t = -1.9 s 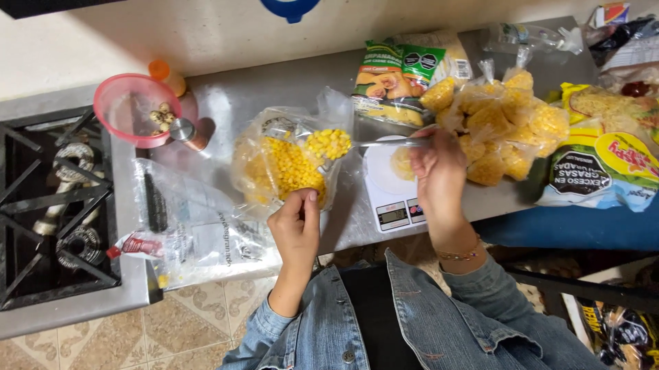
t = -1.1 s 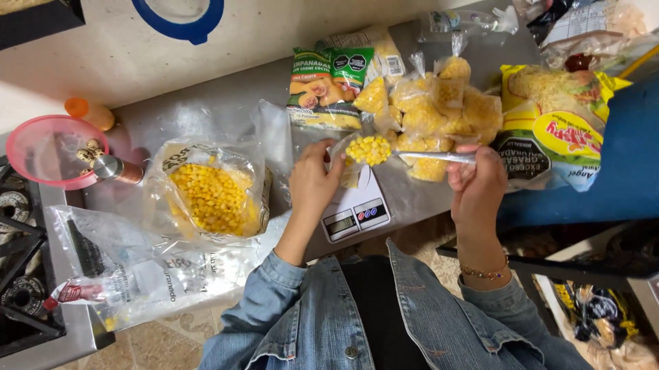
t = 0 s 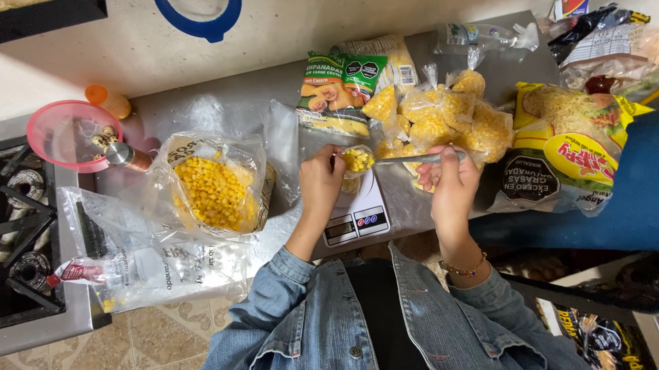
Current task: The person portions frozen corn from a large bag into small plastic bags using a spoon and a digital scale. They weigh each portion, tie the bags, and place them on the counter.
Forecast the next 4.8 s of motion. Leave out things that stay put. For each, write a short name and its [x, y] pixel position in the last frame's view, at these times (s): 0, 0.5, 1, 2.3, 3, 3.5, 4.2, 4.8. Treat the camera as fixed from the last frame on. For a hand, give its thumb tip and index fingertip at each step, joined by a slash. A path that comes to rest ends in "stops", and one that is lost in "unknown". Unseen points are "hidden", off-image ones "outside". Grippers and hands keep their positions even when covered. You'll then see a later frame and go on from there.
metal spoon: [399, 159] [391, 158] [422, 158] [237, 185] [254, 184] [358, 166] [407, 165] [224, 182]
left hand: [337, 157]/[342, 154] [334, 157]/[338, 154] [307, 168]/[312, 165] [151, 248]/[162, 244] [153, 246]/[163, 241] [214, 220]/[223, 217] [254, 203]/[263, 201] [194, 238]/[205, 232]
right hand: [450, 149]/[433, 151] [430, 146]/[417, 153] [501, 148]/[472, 151] [282, 163]/[273, 165] [301, 167]/[292, 169] [428, 164]/[414, 164] [473, 165]/[459, 163] [241, 200]/[232, 194]

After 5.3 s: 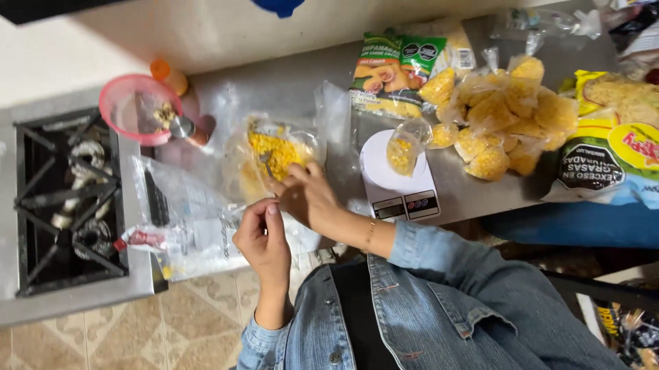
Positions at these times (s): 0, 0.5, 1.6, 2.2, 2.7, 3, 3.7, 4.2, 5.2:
small clear bag of corn: [404, 151] [407, 145] [427, 198] [415, 198] [412, 227] [419, 240] [409, 247] [407, 236] [419, 246]
left hand: [269, 203]/[277, 199] [292, 203]/[300, 201] [436, 183]/[431, 189] [445, 193]/[432, 190] [417, 204]/[413, 203] [426, 212]/[423, 208] [433, 212]/[435, 225] [415, 208]/[419, 197] [428, 216]/[428, 225]
right hand: [279, 200]/[279, 197] [392, 147]/[410, 116] [427, 160]/[444, 165] [427, 202]/[401, 195] [405, 216]/[404, 216] [411, 215]/[394, 180] [434, 227]/[414, 205] [418, 208]/[423, 213] [428, 224]/[424, 214]

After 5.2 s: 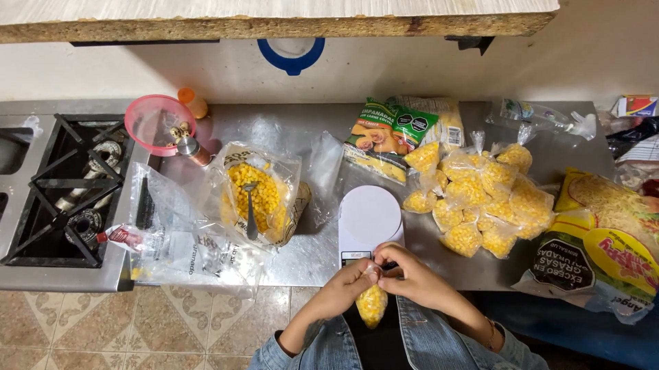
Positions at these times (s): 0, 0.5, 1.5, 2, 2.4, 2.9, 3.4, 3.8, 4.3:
small clear bag of corn: [371, 302] [374, 304] [374, 303] [368, 297] [370, 296] [373, 299] [369, 305] [388, 294] [481, 251]
left hand: [376, 273]/[376, 282] [379, 269]/[386, 278] [378, 272]/[377, 269] [370, 268]/[372, 267] [369, 264]/[374, 267] [374, 268]/[373, 271] [381, 269]/[385, 284] [400, 263]/[395, 280] [458, 236]/[450, 214]
right hand: [377, 281]/[376, 271] [383, 280]/[393, 278] [376, 276]/[382, 274] [379, 270]/[378, 271] [372, 269]/[370, 264] [377, 262]/[380, 266] [394, 246]/[390, 250] [399, 248]/[392, 250] [487, 239]/[487, 230]

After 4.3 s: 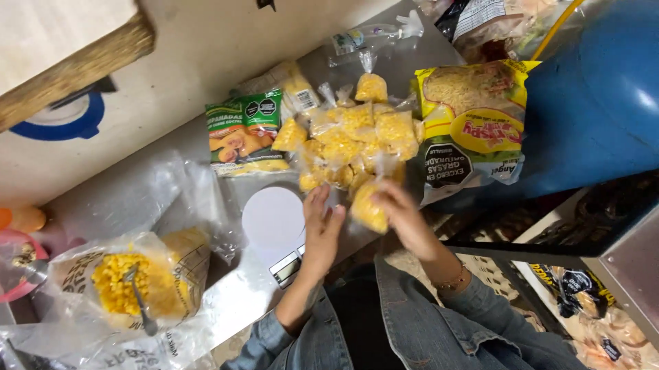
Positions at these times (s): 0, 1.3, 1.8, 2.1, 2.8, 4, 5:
metal spoon: [140, 299] [140, 299] [140, 299] [137, 297] [129, 293] [143, 287] [157, 279]
empty printed clear corn bag: [93, 349] [93, 349] [93, 349] [93, 349] outside outside outside
left hand: [340, 208]/[328, 189] outside outside [154, 365]/outside [115, 362]/[56, 366] [105, 362]/[69, 364] [67, 318]/[50, 317]
right hand: [367, 194]/[367, 182] [245, 294]/[243, 297] [153, 283]/[137, 290] [163, 292]/[165, 294] [146, 289]/[139, 289] [163, 287]/[163, 278] [187, 272]/[182, 273]

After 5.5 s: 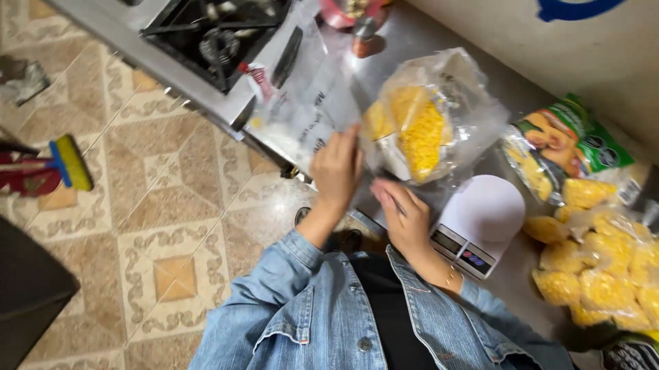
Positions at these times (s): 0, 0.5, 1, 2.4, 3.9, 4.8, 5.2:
metal spoon: [389, 197] [319, 143] [320, 126] [315, 134] [316, 144] [320, 145] [309, 127]
empty printed clear corn bag: [309, 108] [304, 112] [345, 123] [359, 130] [353, 131] [348, 118] [345, 116]
left hand: [357, 146]/[359, 128] [374, 180]/[384, 160] [273, 121]/[277, 116] [272, 115]/[281, 111] [262, 111]/[270, 109] [252, 94]/[270, 91] [258, 101]/[273, 97]
right hand: [382, 191]/[375, 181] [347, 150]/[346, 140] [339, 136]/[332, 132] [348, 147]/[338, 140] [351, 156]/[343, 152] [355, 150]/[347, 150] [345, 137]/[335, 133]

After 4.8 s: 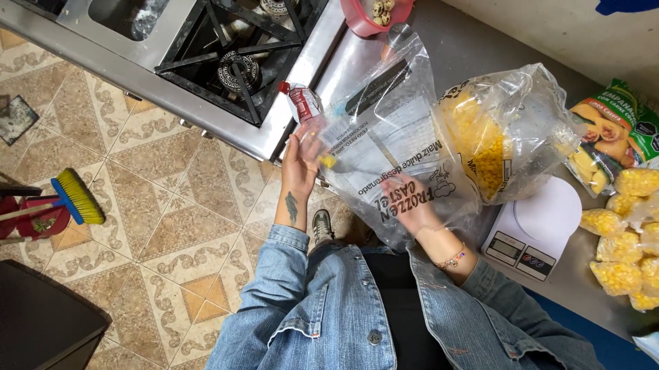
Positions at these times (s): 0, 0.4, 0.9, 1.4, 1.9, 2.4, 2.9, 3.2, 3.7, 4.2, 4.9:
metal spoon: [360, 172] [351, 157] [370, 140] [440, 162] [507, 191] [498, 158] [493, 164] stops
empty printed clear corn bag: [393, 144] [391, 144] [374, 134] [226, 10] [238, 21] stops
bunch of small clear plastic bags: hidden hidden hidden hidden [549, 142] [549, 142] [549, 142] [533, 137] [528, 141] [635, 204] outside
left hand: [291, 134]/[306, 125] [297, 139]/[309, 131] [279, 132]/[291, 123] [136, 70]/[147, 48] [183, 98]/[169, 109] [366, 163]/[371, 170] [453, 217]/[459, 222] [500, 254]/[497, 253] [514, 246]/[514, 243] [582, 234]/[572, 219] [638, 227]/[625, 227]
right hand: [401, 174]/[390, 173] [393, 165]/[379, 160] [413, 155]/[392, 146] [494, 194]/[484, 187] [523, 212]/[521, 197] [510, 168]/[500, 166] [567, 148]/[581, 147] [524, 144]/[551, 124] [510, 140]/[540, 137] [607, 197]/[650, 173] outside

